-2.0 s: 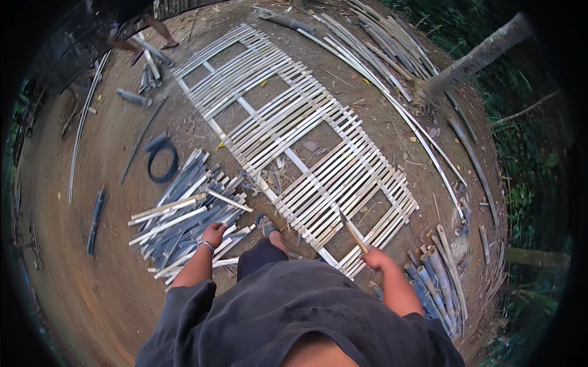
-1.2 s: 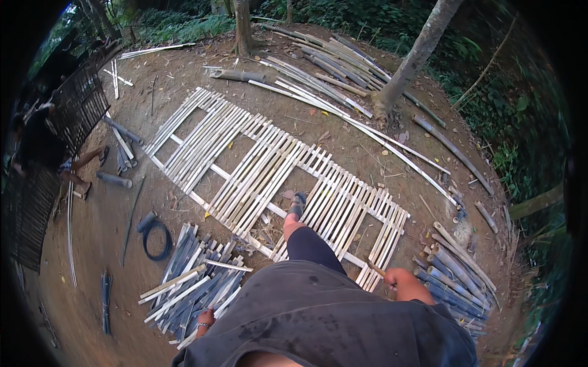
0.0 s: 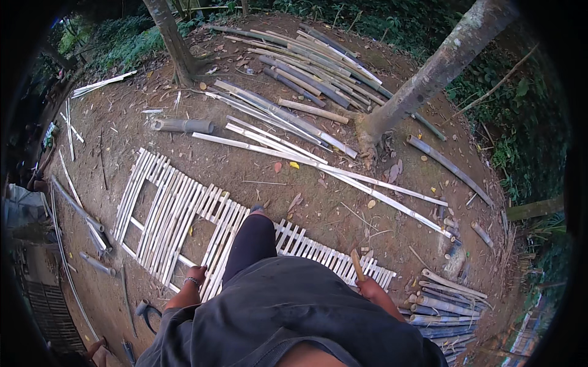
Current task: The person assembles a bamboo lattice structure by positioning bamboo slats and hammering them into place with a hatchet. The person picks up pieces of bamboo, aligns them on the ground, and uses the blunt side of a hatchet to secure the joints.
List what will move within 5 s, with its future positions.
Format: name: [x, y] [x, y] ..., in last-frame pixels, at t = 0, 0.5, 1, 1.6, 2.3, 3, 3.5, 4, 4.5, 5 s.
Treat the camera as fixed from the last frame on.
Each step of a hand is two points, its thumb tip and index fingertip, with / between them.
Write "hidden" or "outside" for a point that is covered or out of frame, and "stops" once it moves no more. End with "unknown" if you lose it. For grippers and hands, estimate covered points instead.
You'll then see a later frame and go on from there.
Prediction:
hatchet with wooden handle: [357, 266] [353, 196] [366, 162] [363, 132] [369, 133] [375, 116] [357, 110] [361, 100] [320, 74] [242, 80]
short tan bamboo pole: [313, 111] [313, 111] [313, 111] [313, 111] [313, 111] [313, 111] [309, 113] [315, 112] [246, 180] [291, 251]
left hand: [207, 265]/[205, 269] [245, 157]/[241, 162] [253, 175]/[251, 185] [292, 188]/[290, 196] [247, 165]/[245, 172] [296, 135]/[294, 141] [308, 115]/[307, 111] [314, 119]/[310, 116] [274, 193]/[267, 204] [307, 241]/[312, 254]
right hand: [354, 280]/[356, 282] [357, 206]/[361, 208] [371, 169]/[376, 174] [371, 138]/[378, 141] [371, 139]/[376, 146] [379, 122]/[382, 125] [359, 114]/[359, 116] [362, 103]/[362, 107] [324, 81]/[328, 83] [254, 83]/[259, 84]

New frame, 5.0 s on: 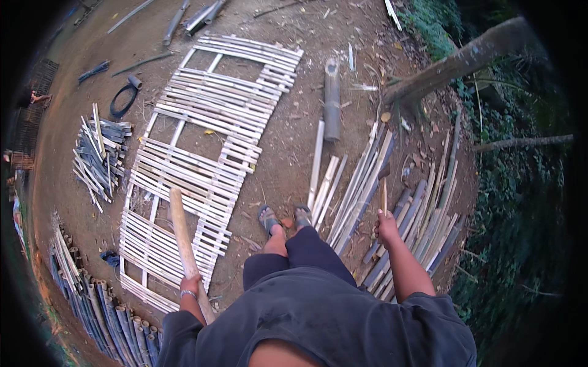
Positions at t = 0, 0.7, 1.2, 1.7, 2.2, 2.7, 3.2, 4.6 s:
hatchet with wooden handle: [384, 193] [361, 156] [388, 127] [375, 49] [345, 39] [331, 32] [336, 41] [310, 50]
short tan bamboo pole: [189, 261] [200, 259] [207, 165] [254, 160] [264, 213] [252, 172] [275, 92] [297, 101]
bamboo slat lattice panel: [188, 170] [188, 170] [188, 170] [188, 170] [188, 170] [188, 170] [188, 170] [226, 124]
thick grey bamboo tube with notched end: [332, 99] [348, 94] [337, 90] [337, 90] [337, 90] [337, 90] [337, 90] hidden
left hand: [199, 277]/[191, 278] [216, 289]/[207, 290] [223, 200]/[212, 201] [272, 188]/[257, 191] [290, 230]/[279, 242] [279, 186]/[267, 196] [283, 111]/[270, 110] [292, 118]/[283, 112]
right hand: [379, 210]/[378, 216] [359, 173]/[361, 182] [384, 152]/[390, 158] [380, 78]/[388, 87] [357, 66]/[364, 68] [347, 52]/[353, 57] [349, 60]/[350, 58] [291, 56]/[298, 55]

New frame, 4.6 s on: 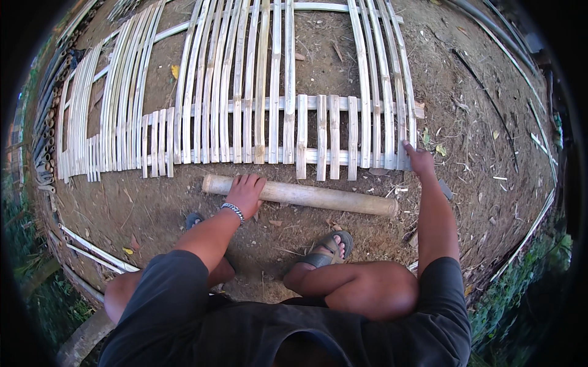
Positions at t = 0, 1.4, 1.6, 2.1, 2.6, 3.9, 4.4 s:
short tan bamboo pole: [300, 195] [302, 164] [300, 166] [300, 164] [298, 166] [303, 161] [303, 161]
bamboo slat lattice panel: [207, 87] [210, 89] [209, 91] [204, 92] [206, 89] [229, 71] [260, 48]
left hand: [257, 201]/[263, 179] [255, 183]/[259, 166] [257, 180]/[258, 166] [256, 174]/[254, 167] [247, 181]/[256, 167] [281, 173]/[297, 134] [334, 132]/[353, 120]
right hand: [402, 142]/[412, 154] [417, 144]/[427, 159] [421, 143]/[430, 161] [419, 144]/[429, 163] [417, 145]/[428, 164] [405, 147]/[415, 147] [405, 147]/[415, 146]

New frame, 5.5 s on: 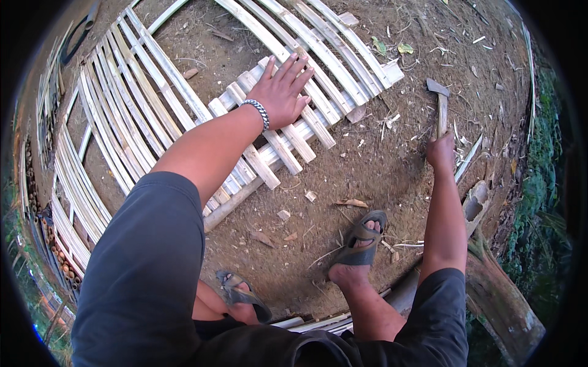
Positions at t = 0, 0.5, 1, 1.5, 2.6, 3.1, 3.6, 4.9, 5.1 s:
hatchet with wooden handle: [442, 116] [366, 172] [345, 177] [356, 154] [341, 167] [338, 177] [331, 170] [342, 184] [323, 186]
right hand: [438, 140]/[448, 134] [353, 215]/[363, 195] [345, 211]/[355, 194] [352, 189]/[353, 194] [343, 204]/[351, 195] [333, 212]/[342, 198] [331, 205]/[340, 200] [328, 216]/[338, 200] [326, 220]/[335, 206]

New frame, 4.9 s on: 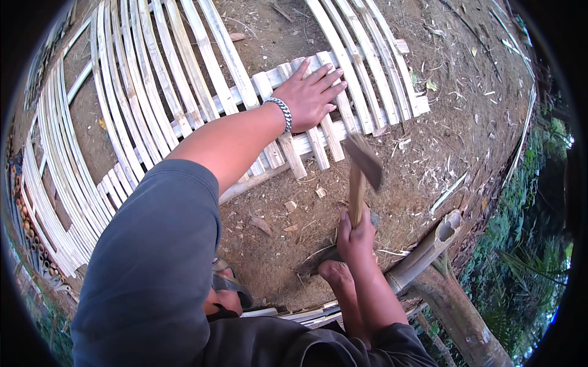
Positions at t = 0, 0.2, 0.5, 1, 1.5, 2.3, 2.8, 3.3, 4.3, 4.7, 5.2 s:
hatchet with wooden handle: [358, 188] [336, 186] [336, 189] [362, 180] [336, 179] [330, 182] [320, 189] [321, 183] [307, 89] [298, 85] [424, 98]
right hand: [342, 214]/[352, 201] [335, 218]/[344, 206] [336, 217]/[345, 208] [342, 212]/[347, 207] [333, 211]/[340, 207] [327, 212]/[336, 206] [328, 221]/[336, 209] [323, 216]/[333, 200] [327, 125]/[332, 100] [325, 117]/[328, 95] [407, 123]/[413, 118]

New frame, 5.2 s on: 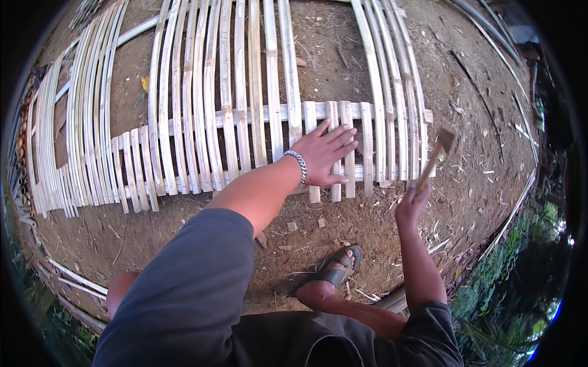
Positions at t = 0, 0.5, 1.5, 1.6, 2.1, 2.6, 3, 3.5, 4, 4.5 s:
hatchet with wooden handle: [431, 165] [426, 215] stops
short tan bamboo pole: [301, 190] [301, 190] [301, 190] [301, 190] [325, 140] [314, 116] [322, 116] stops
bamboo slat lattice panel: [184, 90] [184, 90] [185, 91] [188, 89] [168, 76] [171, 77] [187, 80] [191, 74] stops
left hand: [345, 177]/[354, 139] [266, 203]/[251, 160] [160, 170]/[171, 164] [154, 171]/[166, 164] [140, 179]/[156, 173] [150, 173]/[164, 170] [158, 173]/[168, 171] [337, 166]/[325, 125] [398, 174]/[396, 132] [397, 169]/[397, 126]
right hand: [411, 182]/[416, 180] [391, 199]/[410, 195] [403, 169]/[406, 161] [401, 168]/[406, 162] [415, 130]/[410, 120] [410, 127]/[404, 121] [403, 146]/[402, 139] [404, 145]/[411, 128] [395, 137]/[406, 119] [401, 140]/[414, 119]

